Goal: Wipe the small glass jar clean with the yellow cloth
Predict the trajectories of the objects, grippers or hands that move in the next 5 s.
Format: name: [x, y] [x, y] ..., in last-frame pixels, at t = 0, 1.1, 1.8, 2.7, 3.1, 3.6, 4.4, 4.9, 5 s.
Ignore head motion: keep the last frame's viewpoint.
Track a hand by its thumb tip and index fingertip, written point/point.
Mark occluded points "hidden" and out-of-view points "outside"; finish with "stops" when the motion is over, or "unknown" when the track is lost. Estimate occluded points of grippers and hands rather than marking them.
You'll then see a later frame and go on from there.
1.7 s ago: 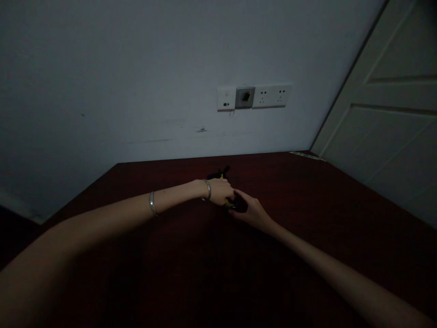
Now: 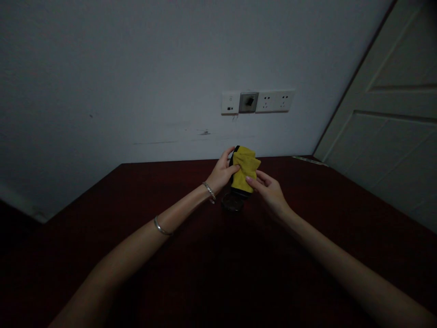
yellow cloth with black edging: [244, 170] [239, 191] [235, 195] [239, 198] [239, 201] [239, 206] [260, 204] [258, 198] [254, 195]
left hand: [241, 168]/[236, 148] [234, 218]/[228, 186] [233, 215]/[223, 184] [234, 216]/[222, 185] [235, 217]/[223, 185] [234, 216]/[224, 186] [234, 217]/[228, 189] [228, 198]/[222, 180] [229, 191]/[226, 176]
right hand: [246, 178]/[246, 171] [247, 196]/[234, 186] [241, 197]/[225, 193] [254, 211]/[234, 197] [255, 218]/[236, 201] [253, 226]/[233, 209] [258, 200]/[254, 188] [259, 190]/[257, 181] [255, 187]/[255, 179]

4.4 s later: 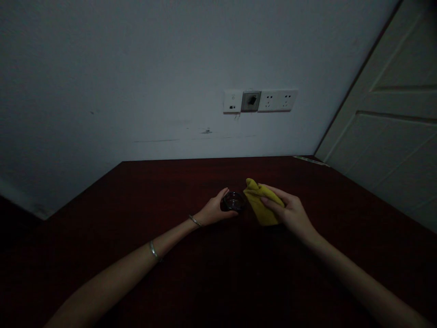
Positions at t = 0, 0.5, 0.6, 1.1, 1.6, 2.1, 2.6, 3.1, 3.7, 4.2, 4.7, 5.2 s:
yellow cloth with black edging: [263, 202] [262, 196] [258, 192] [228, 167] [235, 189] [226, 183] [230, 179] [229, 175] [234, 187] [233, 189] [228, 191] [226, 194]
left hand: [237, 215]/[230, 187] [231, 196]/[225, 178] [232, 188]/[229, 174] [226, 170]/[228, 162] [227, 189]/[238, 187] [230, 177]/[229, 178] [232, 172]/[229, 164] [233, 174]/[234, 172] [229, 190]/[236, 187] [226, 192]/[239, 189] [224, 195]/[232, 191] [222, 199]/[229, 194]
right hand: [261, 198]/[257, 186] [263, 188]/[260, 179] [259, 184]/[258, 176] [249, 199]/[249, 179] [238, 218]/[242, 186] [246, 197]/[247, 182] [234, 177]/[233, 169] [238, 177]/[238, 162] [238, 216]/[237, 194] stops

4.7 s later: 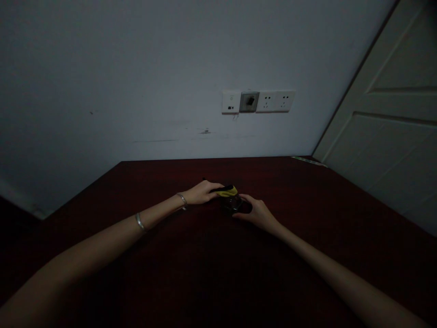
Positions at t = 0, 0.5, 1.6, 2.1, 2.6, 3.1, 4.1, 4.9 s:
yellow cloth with black edging: [225, 191] [223, 194] [226, 204] [222, 209] [223, 184] [230, 192] [224, 200] [224, 223]
left hand: [221, 195]/[229, 191] [219, 199]/[226, 194] [225, 218]/[237, 209] [212, 217]/[226, 212] [218, 184]/[225, 178] [226, 193]/[234, 188] [222, 207]/[229, 204] [219, 222]/[231, 223]

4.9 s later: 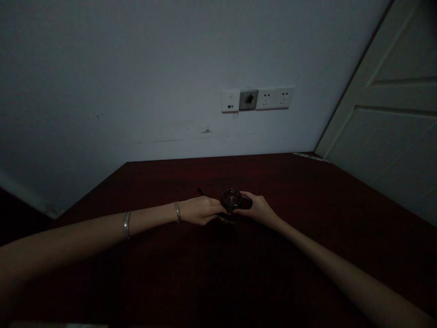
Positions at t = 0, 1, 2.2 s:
yellow cloth with black edging: [224, 217] [227, 187] [217, 160]
left hand: [219, 216]/[231, 217] [227, 190]/[226, 190] [215, 151]/[218, 153]

